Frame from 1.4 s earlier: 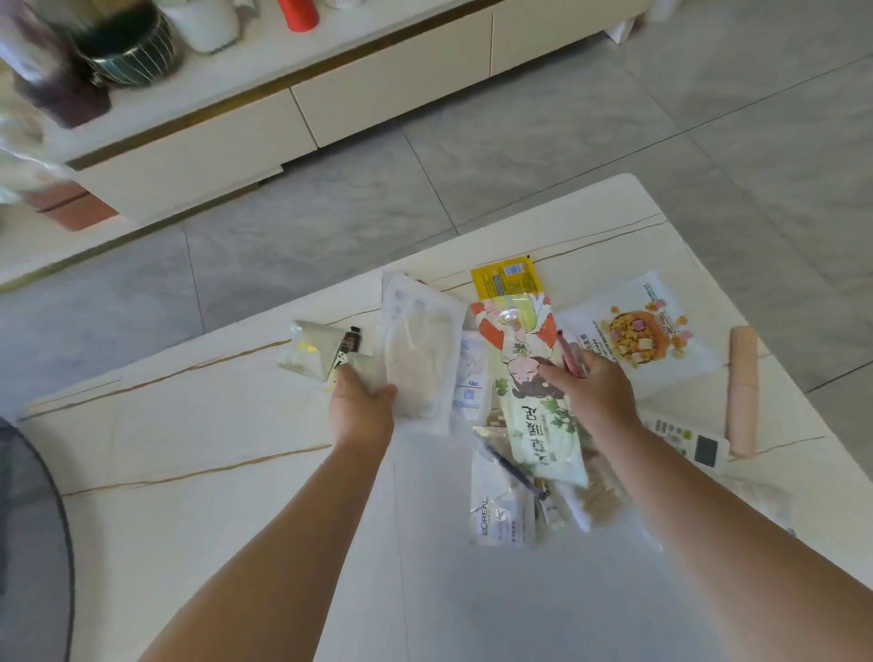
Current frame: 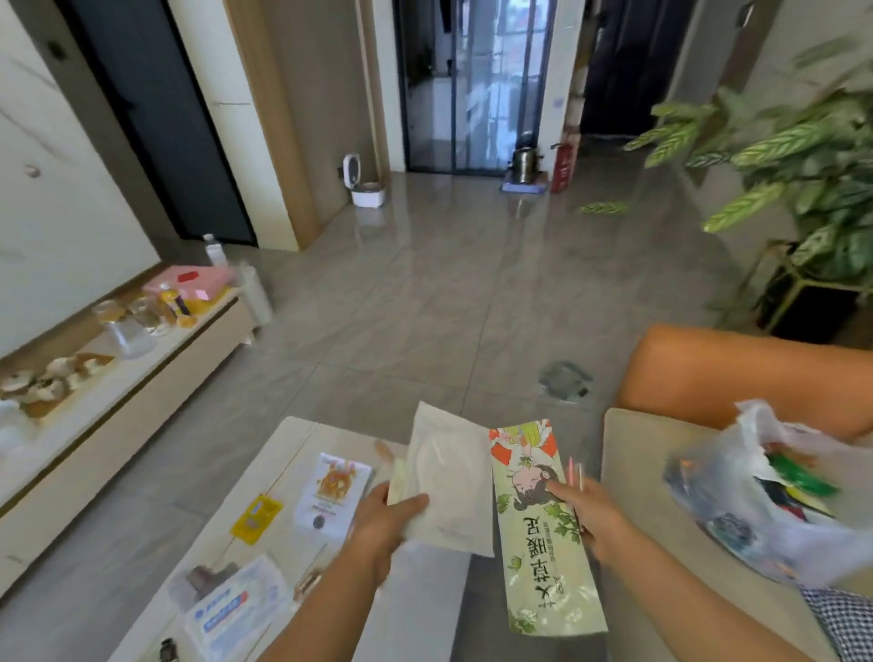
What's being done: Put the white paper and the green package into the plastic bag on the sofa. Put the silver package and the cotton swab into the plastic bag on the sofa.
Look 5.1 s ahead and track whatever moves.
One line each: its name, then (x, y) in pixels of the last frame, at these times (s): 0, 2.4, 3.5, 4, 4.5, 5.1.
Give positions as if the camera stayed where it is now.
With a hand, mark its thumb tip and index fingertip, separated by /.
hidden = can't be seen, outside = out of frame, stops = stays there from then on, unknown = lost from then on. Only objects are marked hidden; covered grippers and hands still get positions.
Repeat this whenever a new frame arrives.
white paper packet: (450, 478) (779, 462) (813, 513) (813, 513) hidden hidden
long green printed package: (543, 527) (841, 508) outside outside hidden hidden
left hand: (430, 497)/(415, 483) (803, 405)/(802, 398) (807, 444)/(806, 444) (660, 438)/(650, 438) (469, 498)/(461, 500) (357, 602)/(358, 610)
right hand: (541, 489)/(545, 488) (850, 475)/(843, 484) (801, 467)/(798, 470) (699, 438)/(695, 442) (500, 488)/(505, 499) (392, 548)/(389, 547)

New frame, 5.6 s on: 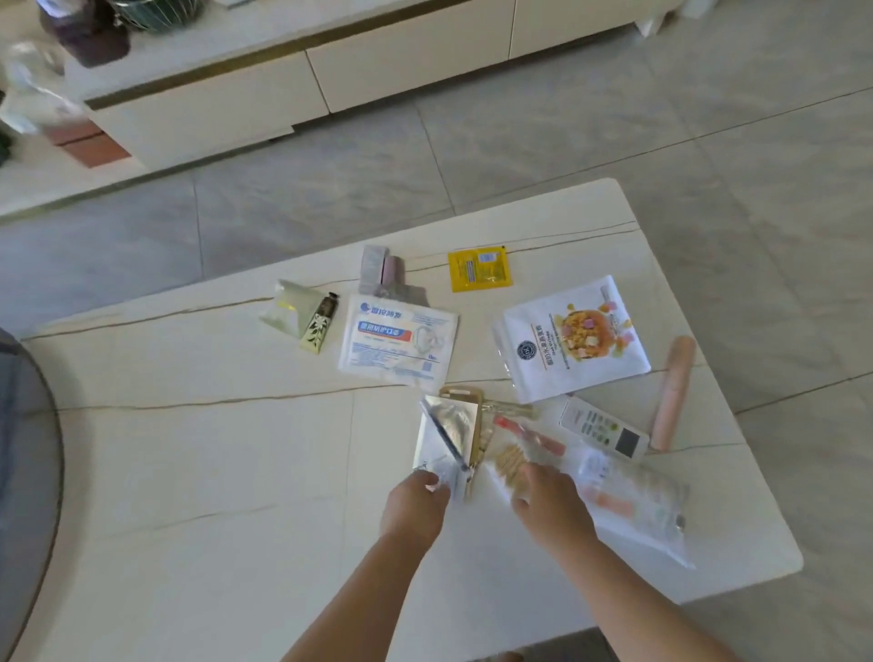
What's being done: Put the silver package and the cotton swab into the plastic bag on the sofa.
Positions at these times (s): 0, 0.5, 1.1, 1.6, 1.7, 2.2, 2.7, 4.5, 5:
silver foil package: (445, 440) (454, 436) (447, 443) (446, 443) (444, 445) (440, 452) (461, 471) hidden hidden
cotton swab pack: (510, 461) (508, 459) (497, 474) (500, 480) (500, 484) (498, 487) (555, 508) hidden hidden
left hand: (445, 484)/(439, 480) (449, 431)/(434, 437) (443, 447)/(409, 430) (434, 446)/(413, 443) (428, 448)/(408, 440) (404, 445)/(407, 446) (424, 469)/(436, 464) unknown
right hand: (517, 486)/(522, 475) (487, 500)/(519, 456) (484, 459)/(507, 443) (491, 468)/(508, 449) (492, 472)/(510, 454) (494, 483)/(505, 462) (558, 509)/(580, 486) unknown

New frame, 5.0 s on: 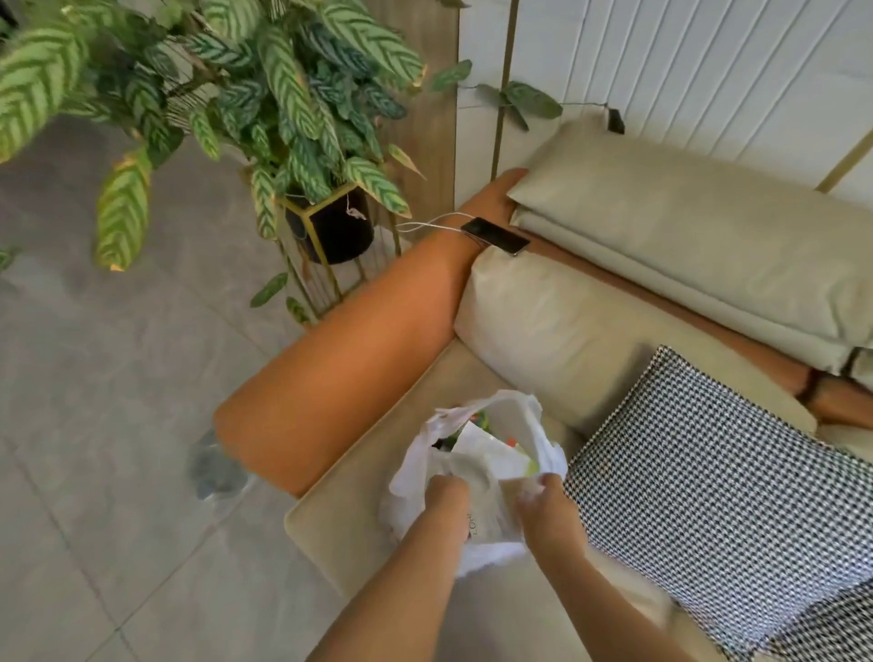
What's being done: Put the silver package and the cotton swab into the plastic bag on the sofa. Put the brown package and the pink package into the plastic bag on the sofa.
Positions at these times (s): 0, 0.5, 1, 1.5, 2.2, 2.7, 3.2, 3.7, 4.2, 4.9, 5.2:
silver foil package: (454, 510) (442, 477) stops
cotton swab pack: (521, 500) (484, 488) stops
right hand: (528, 490)/(539, 479) (513, 483)/(509, 452) (513, 552)/(505, 538) outside outside outside outside outside outside outside outside

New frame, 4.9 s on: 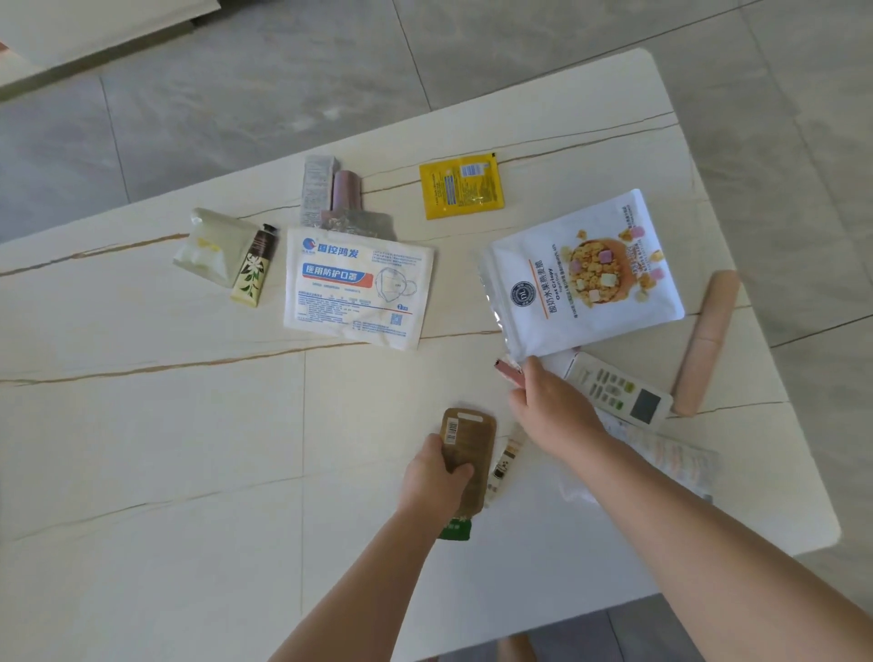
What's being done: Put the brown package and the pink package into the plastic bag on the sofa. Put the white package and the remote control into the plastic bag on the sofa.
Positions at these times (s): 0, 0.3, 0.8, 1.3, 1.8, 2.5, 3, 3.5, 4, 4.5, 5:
brown package with green end: (465, 464) (509, 458) (509, 466) (668, 571) hidden hidden outside outside outside stops
pink and white stick sachets: (516, 377) (582, 410) (637, 450) outside hidden hidden hidden outside outside outside hidden
left hand: (463, 459)/(454, 449) (507, 474)/(488, 452) (515, 491)/(507, 471) outside/(760, 574) unknown
right hand: (518, 379)/(523, 370) (585, 428)/(598, 437) (628, 471)/(631, 453) outside unknown

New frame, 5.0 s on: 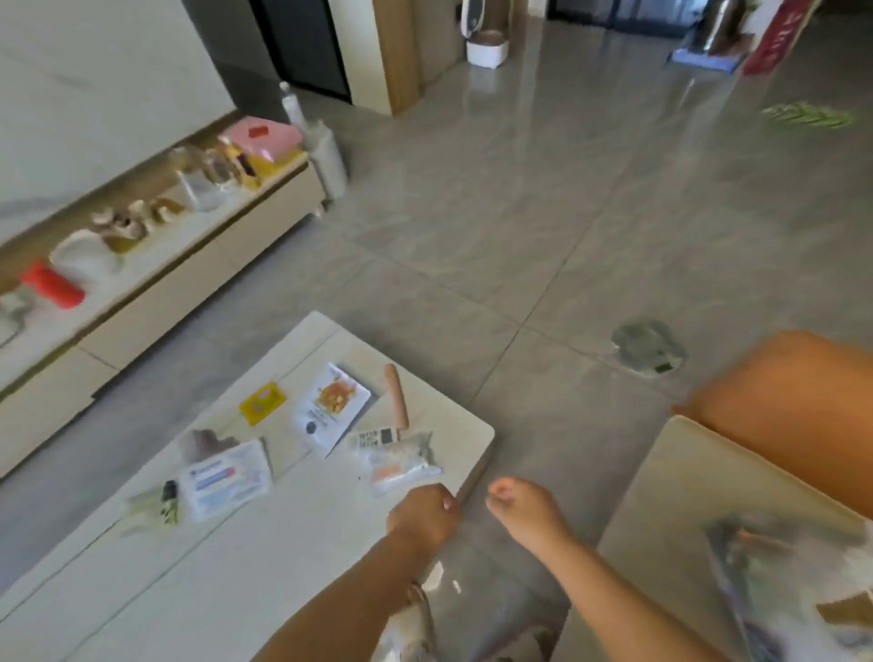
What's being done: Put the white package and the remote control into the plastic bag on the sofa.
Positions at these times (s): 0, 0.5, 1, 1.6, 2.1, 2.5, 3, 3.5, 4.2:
white and orange plastic package: (400, 461) (400, 461) (386, 463) (366, 495) (347, 502) (333, 509) (301, 453) (362, 385) (646, 427)
white remote control: (374, 438) (374, 438) (374, 438) (374, 438) (363, 443) (371, 456) (354, 418) (430, 383) (750, 496)
left hand: (457, 502)/(455, 502) (330, 497)/(333, 500) (363, 483)/(362, 489) (364, 480)/(352, 502) (347, 484)/(336, 506) (332, 494)/(324, 505) (293, 440)/(288, 451) (344, 396)/(346, 388) (638, 430)/(622, 419)
right hand: (488, 498)/(487, 488) (378, 485)/(380, 478) (387, 454)/(388, 440) (381, 468)/(372, 457) (374, 454)/(365, 435) (361, 469)/(371, 453) (329, 431)/(347, 406) (412, 401)/(422, 370) (756, 522)/(765, 508)

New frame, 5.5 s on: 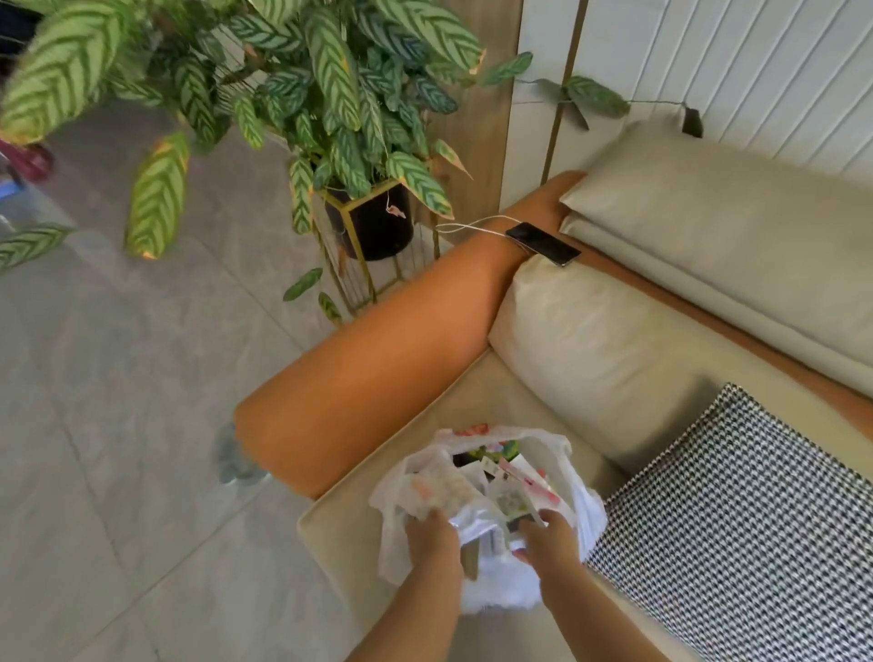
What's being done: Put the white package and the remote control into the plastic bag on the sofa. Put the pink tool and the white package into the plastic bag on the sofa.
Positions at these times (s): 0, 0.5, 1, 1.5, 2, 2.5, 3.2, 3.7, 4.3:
white and orange plastic package: (439, 496) (424, 508) (423, 525) (423, 525) (423, 525) hidden hidden hidden hidden
white remote control: (513, 502) (533, 484) (529, 493) (529, 493) hidden hidden hidden hidden hidden
left hand: (433, 510)/(422, 515) (411, 530)/(390, 521) (458, 598)/(447, 574) outside outside unknown
right hand: (522, 532)/(521, 523) (535, 504)/(541, 483) (502, 565)/(496, 550) outside outside outside outside outside outside

